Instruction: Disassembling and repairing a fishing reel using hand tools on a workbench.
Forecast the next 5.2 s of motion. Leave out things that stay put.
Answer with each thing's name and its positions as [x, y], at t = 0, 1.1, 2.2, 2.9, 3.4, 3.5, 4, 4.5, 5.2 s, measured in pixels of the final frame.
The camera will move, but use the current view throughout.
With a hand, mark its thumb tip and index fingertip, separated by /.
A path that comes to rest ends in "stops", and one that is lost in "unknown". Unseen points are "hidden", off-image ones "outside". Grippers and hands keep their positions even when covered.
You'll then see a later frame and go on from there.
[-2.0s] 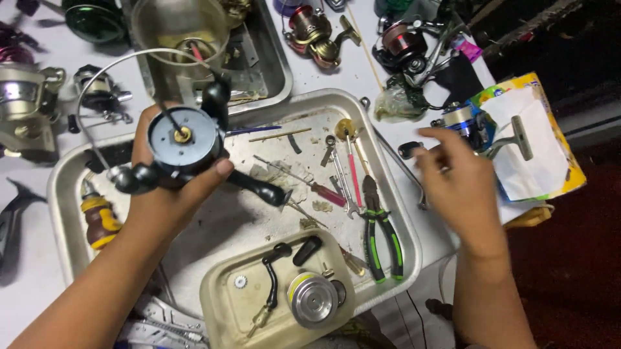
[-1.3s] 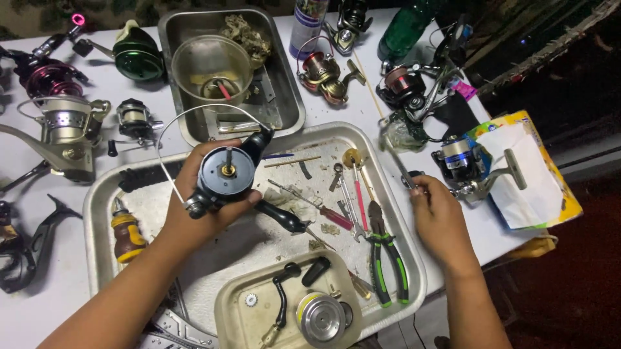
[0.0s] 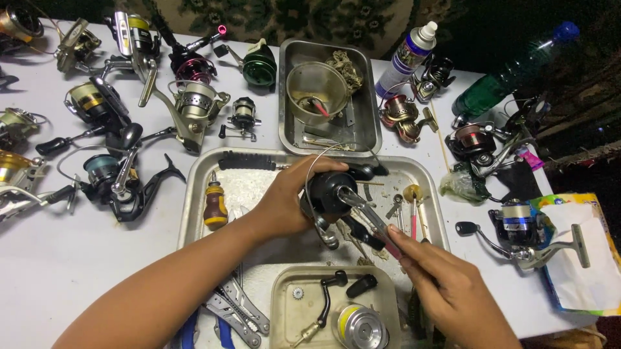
black spinning reel without spool: [330, 197] [333, 214] [311, 174] [327, 209] [316, 177] [313, 175] [320, 187] [318, 186] [295, 148]
long steel offset ring wrench: [390, 239] [396, 245] [355, 233] [396, 235] [365, 228] [349, 238] [393, 212] [391, 192] [446, 188]
left hand: [344, 215]/[345, 169] [338, 241]/[354, 192] [324, 175]/[311, 142] [341, 226]/[349, 190] [331, 179]/[320, 145] [322, 173]/[314, 142] [340, 210]/[334, 163] [337, 212]/[335, 163] [323, 153]/[292, 117]
right hand: [404, 267]/[389, 230] [425, 266]/[395, 231] [358, 268]/[358, 213] [417, 251]/[394, 226] [372, 244]/[355, 223] [353, 249]/[333, 240] [427, 232]/[385, 201] [424, 197]/[375, 189] [439, 224]/[445, 160]

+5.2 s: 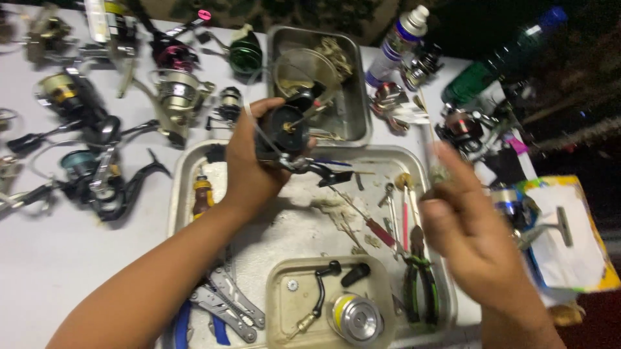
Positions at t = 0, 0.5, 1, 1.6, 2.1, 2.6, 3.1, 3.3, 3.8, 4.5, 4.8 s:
black spinning reel without spool: [283, 138] [301, 156] [313, 170] [325, 184] [328, 186] [330, 181] [296, 142] [293, 141] [316, 170] [322, 185] [321, 179]
long steel offset ring wrench: [439, 174] [458, 236] [452, 226] [452, 226] [452, 226] [452, 226] [452, 226] [459, 230] [482, 229] [389, 201] [387, 197]
left hand: [312, 143]/[280, 106] [324, 174]/[299, 129] [316, 180]/[317, 140] [300, 181]/[329, 154] [305, 181]/[330, 157] [310, 177]/[332, 152] [324, 159]/[295, 122] [316, 161]/[307, 120] [329, 200]/[329, 142] [331, 210]/[341, 155] [332, 204]/[337, 149]
right hand: [431, 211]/[436, 147] [459, 241]/[456, 232] [445, 199]/[450, 189] [343, 182]/[347, 177] [347, 183]/[351, 177] [348, 182]/[350, 173] [456, 241]/[461, 229] [456, 242]/[456, 238] [468, 248]/[472, 213] [423, 220]/[384, 191] [416, 216]/[381, 187]

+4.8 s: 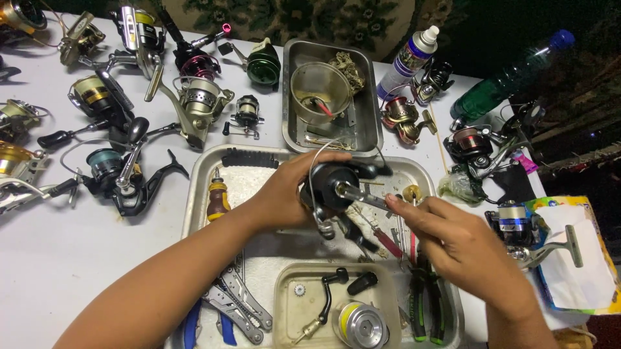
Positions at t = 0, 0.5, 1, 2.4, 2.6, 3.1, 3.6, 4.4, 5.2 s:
black spinning reel without spool: [332, 188] [327, 183] [329, 178] [335, 186] [343, 191] [346, 198] [348, 197] [322, 176] [326, 175]
long steel offset ring wrench: [396, 207] [389, 216] [389, 223] hidden [470, 240] [470, 240] [470, 240] [466, 256] [434, 188]
left hand: [341, 213]/[349, 159] [338, 206]/[343, 149] [343, 199]/[334, 143] [300, 188]/[341, 152] [323, 192]/[348, 156] [319, 199]/[353, 162] [331, 194]/[361, 163] [335, 199]/[324, 153] [338, 203]/[336, 155]
right hand: [423, 229]/[390, 198] [413, 238]/[385, 204] [395, 239]/[376, 202] [393, 221]/[404, 194] [370, 201]/[370, 191] [369, 200]/[373, 196] [368, 197]/[368, 191] [463, 261]/[467, 252] [429, 201]/[427, 180]

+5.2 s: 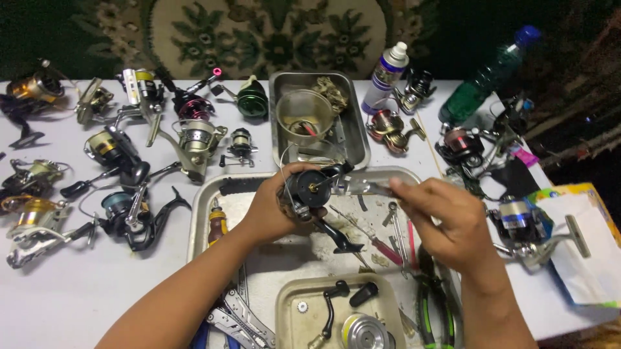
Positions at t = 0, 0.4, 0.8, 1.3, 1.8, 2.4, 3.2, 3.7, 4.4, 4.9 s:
black spinning reel without spool: [309, 192] [310, 197] [313, 208] [325, 202] [321, 209] [313, 199] [314, 207] stops
long steel offset ring wrench: [403, 192] [396, 198] [384, 208] [394, 202] [395, 206] [388, 209] [382, 221] stops
left hand: [323, 217]/[315, 172] [321, 229]/[325, 176] [321, 239]/[329, 184] [305, 223]/[328, 166] [321, 255]/[324, 175] [324, 237]/[319, 158] [313, 248]/[320, 172] [301, 245]/[327, 178] [311, 248]/[323, 172] [308, 248]/[324, 175]
right hand: [406, 205]/[396, 185] [402, 207]/[395, 191] [384, 211]/[369, 203] [393, 204]/[377, 196] [392, 209]/[377, 201] [387, 219]/[381, 199] [378, 227]/[367, 205] [383, 229]/[374, 211] [376, 231]/[367, 210] [381, 233]/[371, 214]

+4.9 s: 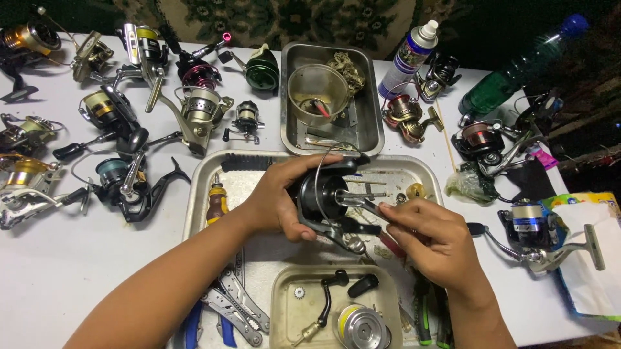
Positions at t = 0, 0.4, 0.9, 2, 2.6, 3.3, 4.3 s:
black spinning reel without spool: [322, 198] [323, 200] [321, 185] [331, 202] [336, 209] [335, 208] [306, 168]
long steel offset ring wrench: [396, 219] [399, 215] [429, 198] [461, 241] stops
left hand: [313, 239]/[337, 161] [318, 243]/[339, 166] [328, 231]/[319, 147] [331, 250]/[342, 167] [337, 256]/[350, 175] [336, 253]/[351, 175] [296, 189]/[322, 132]
right hand: [391, 228]/[383, 207] [390, 226]/[381, 203] [422, 220]/[421, 195] [422, 228]/[429, 206] [357, 211]/[356, 203] [355, 215]/[364, 203] [362, 194]/[348, 189]

